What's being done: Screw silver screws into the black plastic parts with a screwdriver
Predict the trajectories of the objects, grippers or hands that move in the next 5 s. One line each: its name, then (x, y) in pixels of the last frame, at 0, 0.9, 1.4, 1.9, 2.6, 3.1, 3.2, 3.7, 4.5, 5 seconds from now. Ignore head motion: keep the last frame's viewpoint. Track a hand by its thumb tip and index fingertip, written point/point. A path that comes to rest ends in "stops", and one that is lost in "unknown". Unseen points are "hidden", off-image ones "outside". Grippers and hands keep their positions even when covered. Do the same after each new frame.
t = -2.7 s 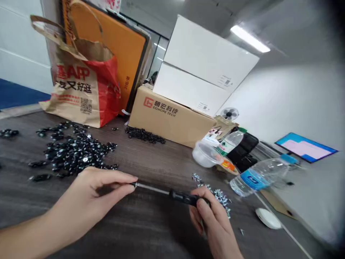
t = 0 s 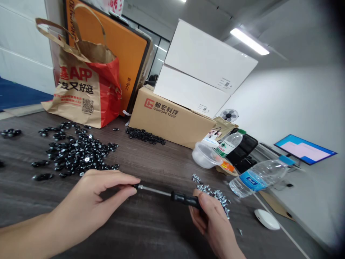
black-handled screwdriver: (176, 196) (169, 219) stops
black plastic part: (135, 187) (140, 191) (142, 194) (147, 212) (151, 225) (150, 226) (150, 226) (151, 228) (150, 223) (143, 196)
silver screw: hidden hidden (212, 180) (198, 192) (157, 227) (155, 228) (156, 228) (156, 230) (138, 238) (129, 242)
right hand: (198, 190)/(199, 215) (215, 188)/(216, 189) (213, 179)/(213, 184) (157, 226)/(160, 227) (155, 240)/(155, 235) (151, 237)/(157, 234) (152, 239)/(158, 235) (148, 243)/(155, 236) (150, 226)/(154, 229) outside

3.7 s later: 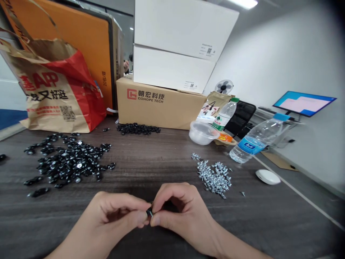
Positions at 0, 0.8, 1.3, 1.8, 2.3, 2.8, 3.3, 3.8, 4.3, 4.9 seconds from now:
black plastic part: (149, 213) (148, 209) (139, 186) (133, 180) (132, 181) (138, 191) (141, 198) (143, 203) (141, 201) (141, 200)
silver screw: (151, 214) (140, 224) (134, 229) (123, 227) (129, 219) (136, 210) (144, 199) (141, 200) (141, 195) (141, 195)
left hand: (149, 212)/(153, 221) (148, 208)/(150, 218) (138, 187)/(140, 186) (135, 181)/(137, 179) (133, 183)/(136, 177) (139, 191)/(142, 189) (144, 197)/(145, 196) (145, 204)/(145, 207) (145, 199)/(147, 202) (143, 198)/(147, 202)
right hand: (143, 227)/(151, 220) (147, 212)/(152, 213) outside/(136, 250) (127, 226)/(128, 232) (135, 229)/(128, 237) (143, 202)/(145, 203) (142, 210)/(147, 202) (140, 209)/(145, 200) (143, 196)/(136, 196) (144, 199)/(137, 193)

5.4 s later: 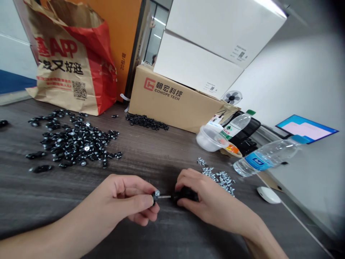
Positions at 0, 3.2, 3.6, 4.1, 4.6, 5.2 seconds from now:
black-handled screwdriver: (178, 196) (200, 181) (193, 179) (190, 177) (187, 177) (187, 176)
black plastic part: (154, 198) (147, 183) (145, 180) (145, 178) (144, 176) (144, 175)
silver screw: (157, 194) (153, 182) (150, 179) (150, 177) (149, 175) (148, 174)
left hand: (157, 195)/(159, 196) (148, 186)/(149, 182) (148, 183)/(148, 182) (145, 181)/(149, 184) (147, 178)/(149, 179) (147, 179)/(150, 178)
right hand: (182, 198)/(179, 193) (239, 172)/(224, 174) (230, 170)/(214, 179) (221, 171)/(215, 183) (223, 175)/(210, 176) (220, 173)/(208, 179)

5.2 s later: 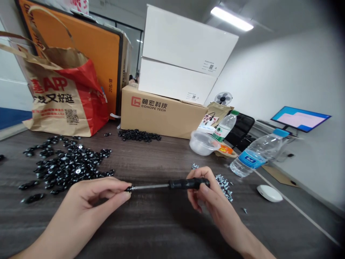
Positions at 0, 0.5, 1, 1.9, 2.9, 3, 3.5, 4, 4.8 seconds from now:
right hand: (200, 177)/(193, 185) (203, 176)/(199, 192) (200, 177)/(201, 194) (198, 177)/(194, 186) (197, 175)/(197, 193) (197, 177)/(195, 192) (195, 178)/(194, 193) (194, 178)/(189, 185) (196, 177)/(198, 196)

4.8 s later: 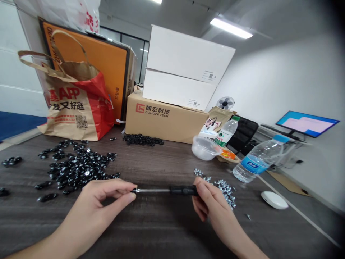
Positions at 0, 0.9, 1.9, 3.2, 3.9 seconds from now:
black-handled screwdriver: (172, 190) (172, 191) (171, 190) (152, 212) (152, 212)
black plastic part: (133, 191) (133, 192) (132, 190) (57, 210) (57, 210)
silver screw: (137, 191) (137, 192) (137, 190) (63, 206) (63, 206)
left hand: (134, 195)/(137, 191) (134, 194)/(138, 191) (133, 193)/(137, 190) (136, 221)/(147, 210) (148, 242)/(145, 243)
right hand: (198, 181)/(200, 199) (196, 179)/(198, 199) (193, 179)/(199, 200) (168, 180)/(172, 183) (168, 159)/(169, 157)

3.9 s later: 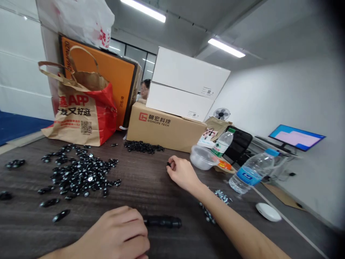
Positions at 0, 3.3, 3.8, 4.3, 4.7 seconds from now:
black plastic part: (169, 164) (172, 177) stops
right hand: (168, 167)/(169, 165) (198, 183)/(203, 180) (155, 220)/(156, 216) (156, 232)/(155, 228) (154, 229)/(154, 224)

